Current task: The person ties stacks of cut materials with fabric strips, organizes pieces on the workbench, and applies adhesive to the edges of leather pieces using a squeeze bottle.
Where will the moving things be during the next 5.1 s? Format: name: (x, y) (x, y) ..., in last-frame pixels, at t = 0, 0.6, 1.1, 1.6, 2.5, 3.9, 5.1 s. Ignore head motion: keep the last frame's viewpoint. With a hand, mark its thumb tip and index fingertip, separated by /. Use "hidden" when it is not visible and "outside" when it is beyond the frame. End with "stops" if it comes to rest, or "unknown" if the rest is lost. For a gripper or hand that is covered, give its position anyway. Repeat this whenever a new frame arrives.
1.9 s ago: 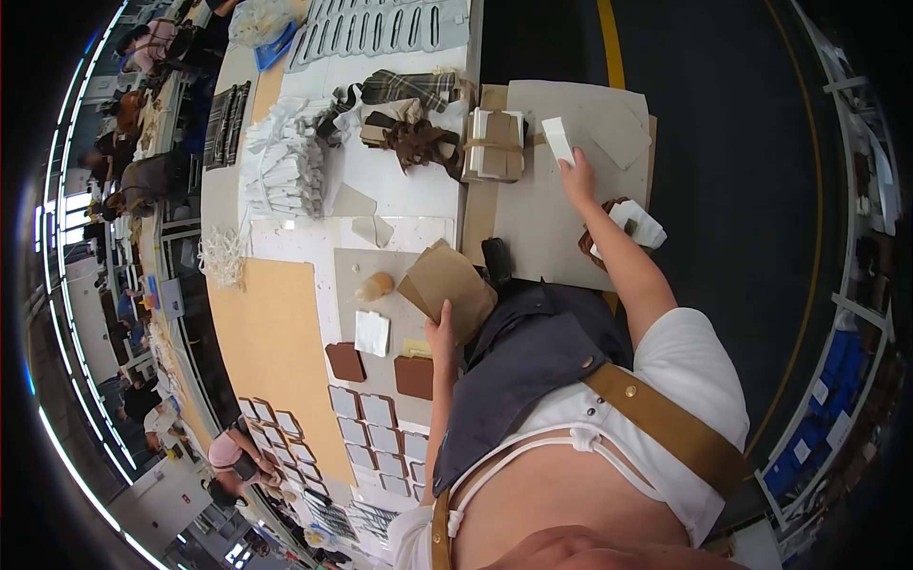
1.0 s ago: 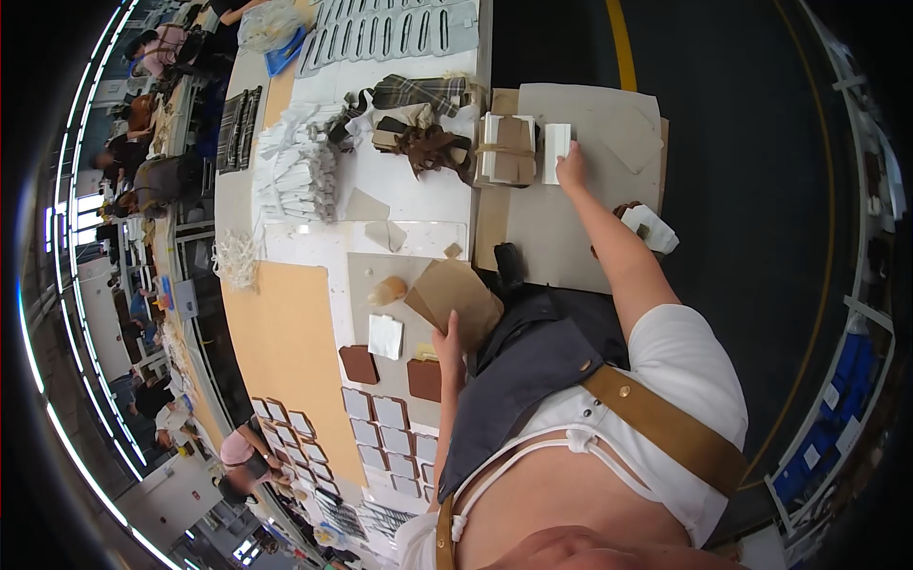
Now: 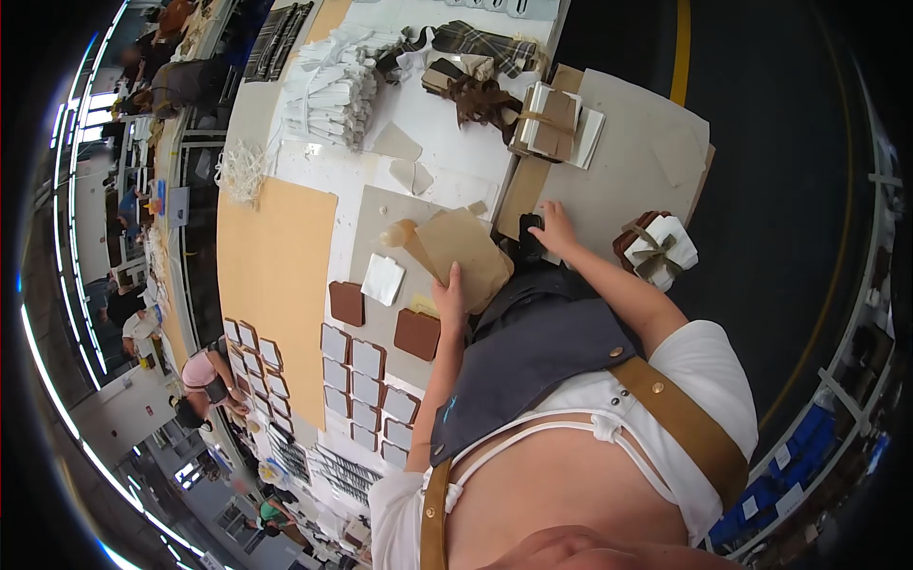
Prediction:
tan paper sheets: (459, 259) (482, 245) (616, 168) (625, 152) (621, 156) (583, 89) (583, 89)
tied bundle of beige and white cards: (548, 123) (548, 123) (548, 123) (552, 129) (571, 136) (531, 117) (556, 126)
black phone: (531, 234) (534, 202) stops
left hand: (456, 264)/(455, 261) (471, 252)/(474, 248) (543, 188)/(521, 179) (551, 139)/(511, 137) (559, 138)/(567, 142) (517, 123)/(523, 119) (544, 134)/(529, 124)
right hand: (537, 224)/(544, 204) (527, 192)/(537, 193) (629, 171)/(633, 170) (632, 163)/(632, 165) (625, 161)/(627, 163) (604, 161)/(620, 149) (683, 179)/(690, 177)

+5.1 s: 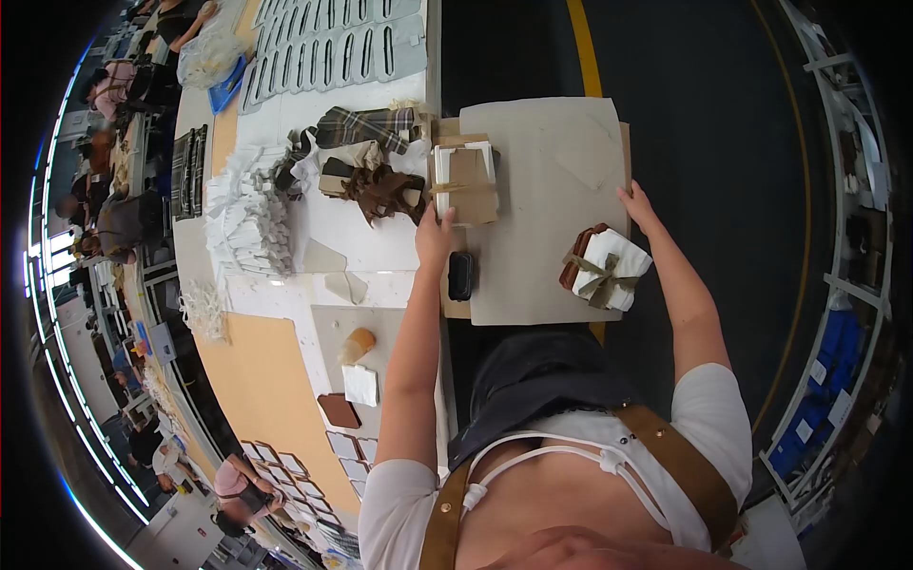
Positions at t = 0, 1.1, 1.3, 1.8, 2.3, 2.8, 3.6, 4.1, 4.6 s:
grey cardboard square: (586, 154) (517, 153) (522, 148) (517, 150) (516, 167) (499, 171) hidden hidden hidden
left hand: (449, 208)/(433, 200) (478, 339)/(475, 331) (482, 327)/(478, 323) (462, 213)/(479, 216) (452, 206)/(467, 203) (444, 208)/(460, 204) (488, 312)/(488, 316) (476, 319)/(475, 319) (472, 315)/(472, 316)
right hand: (615, 188)/(624, 179) (534, 152)/(541, 159) (540, 152)/(546, 160) (538, 155)/(542, 164) (538, 169)/(544, 178) (496, 161)/(496, 152) (619, 214)/(624, 213) (616, 222)/(617, 222) (631, 230)/(635, 224)

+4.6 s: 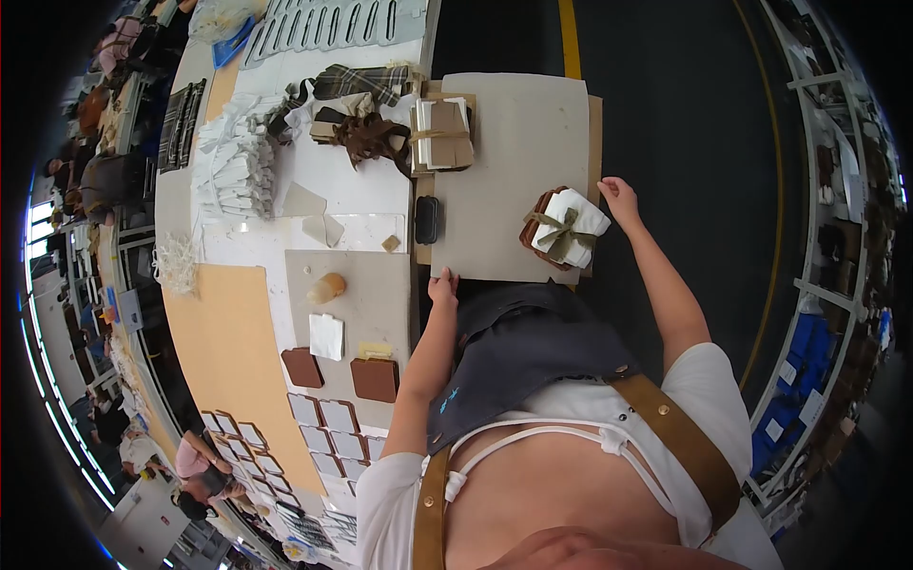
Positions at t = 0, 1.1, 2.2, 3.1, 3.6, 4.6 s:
large grey board: (511, 178) (499, 203) stops
left hand: (443, 266)/(443, 268) (440, 289)/(436, 286) (451, 427)/(449, 425) (463, 415)/(460, 412) (468, 406)/(463, 403) (406, 409)/(405, 402)
right hand: (600, 184)/(604, 181) (550, 158)/(550, 158) (434, 295)/(440, 292) (457, 331)/(460, 327) (444, 333)/(438, 326) (361, 100)/(365, 90)

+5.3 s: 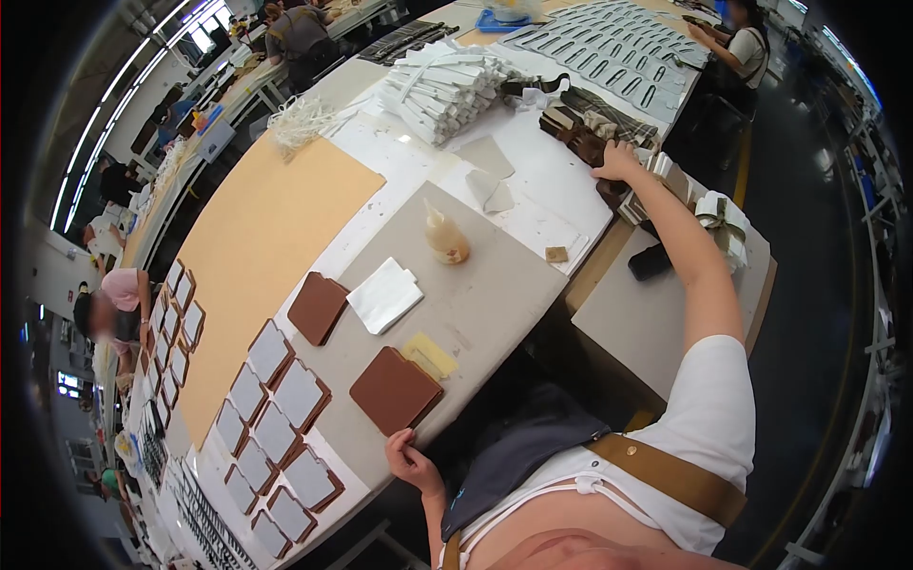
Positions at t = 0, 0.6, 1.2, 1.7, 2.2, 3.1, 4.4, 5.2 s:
bundle of dark brown straps: (582, 141) (575, 139) (590, 90) (579, 136) stops
small tan rubber square: (556, 254) (556, 254) (556, 254) (556, 254) (556, 254) (556, 254) (556, 247) (591, 205)
right hand: (592, 173)/(614, 142) (596, 170)/(608, 140) (611, 104)/(616, 79) (594, 162)/(610, 130) (592, 111)/(597, 100) (592, 119)/(590, 113) (558, 258)/(558, 241) (601, 220)/(597, 217)

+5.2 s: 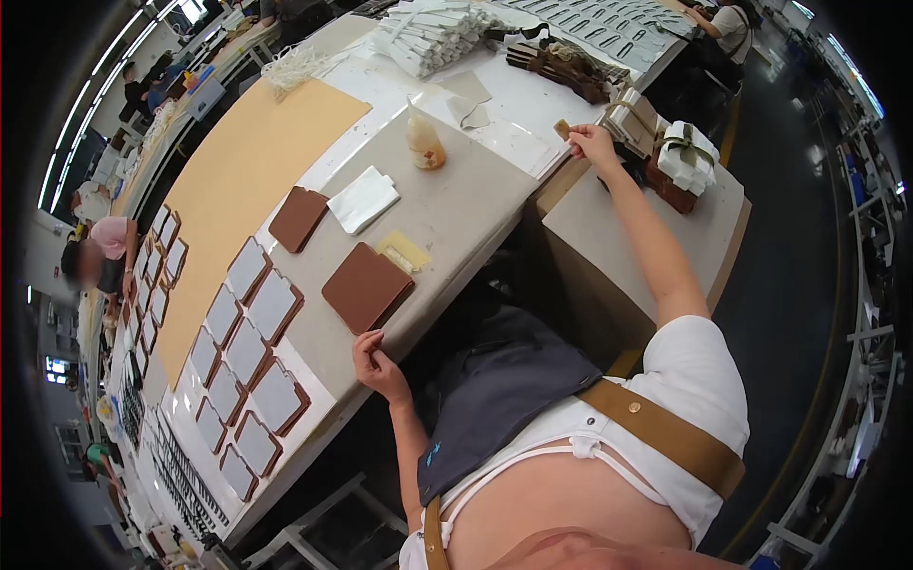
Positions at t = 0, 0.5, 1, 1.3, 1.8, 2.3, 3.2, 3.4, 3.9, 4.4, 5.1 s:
black phone: (613, 175) (613, 175) (690, 216) (716, 254) (683, 227) stops
small tan rubber square: (564, 130) (541, 94) stops
glue squeeze bottle: (425, 141) (425, 141) (425, 141) (425, 141) (425, 141) (425, 141) (425, 141) (425, 141) (427, 136) (445, 152) (445, 152)
left hand: (372, 350)/(380, 338) (372, 351)/(380, 338) (372, 354)/(379, 343) (375, 357)/(381, 345) (371, 358)/(371, 349) (356, 283)/(338, 266) (394, 270)/(366, 241) (403, 275)/(368, 239) (410, 278)/(375, 238) (411, 282)/(378, 239) (446, 231)/(438, 197)
right hand: (570, 135)/(567, 133) (589, 144)/(597, 142) (722, 210)/(702, 200) (733, 262)/(722, 257) (662, 227)/(671, 220) (453, 203)/(450, 196) (417, 233)/(411, 230) (418, 228)/(413, 224) (417, 159)/(432, 128) (476, 163)/(482, 133) (693, 153)/(702, 159)

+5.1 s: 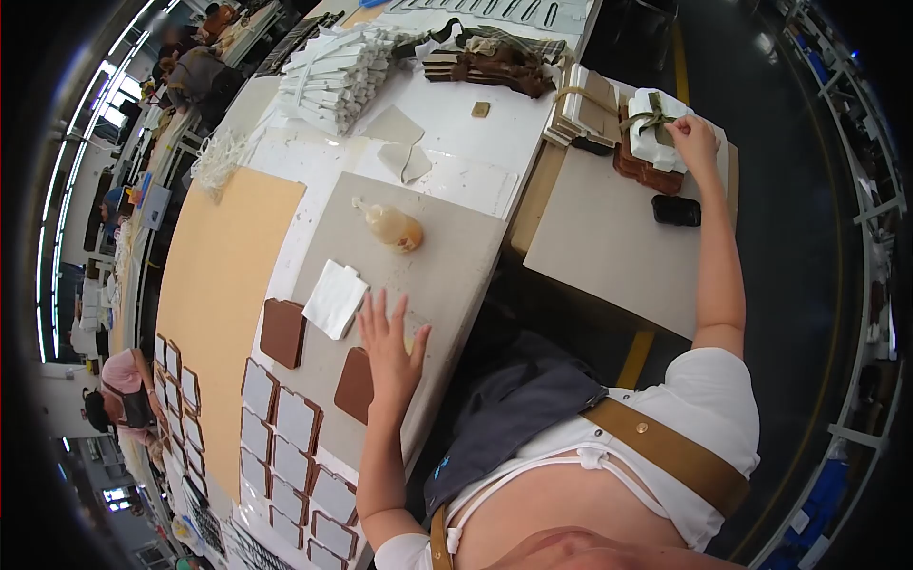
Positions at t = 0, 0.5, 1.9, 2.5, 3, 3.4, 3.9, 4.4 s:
brown leather stack tied with olive ribbon: (649, 162) (649, 162) (649, 162) (649, 162) (654, 173) (654, 142) (655, 148) (655, 151)
thick stack of white padding pieces: (659, 128) (659, 128) (661, 132) (660, 131) (658, 144) (640, 205) (565, 186) (581, 203)
left hand: (425, 329)/(404, 297) (537, 284)/(536, 262) (655, 128)/(646, 136) (651, 129)/(644, 139) (652, 135)/(643, 139) (622, 194)/(608, 181) (552, 199)/(526, 183) (564, 239)/(589, 205)
right hand: (668, 127)/(678, 129) (659, 156)/(665, 126) (676, 119)/(679, 119) (674, 118)/(677, 115) (679, 110)/(678, 107) (680, 130)/(679, 128) (688, 161)/(688, 159) (641, 168)/(597, 188)

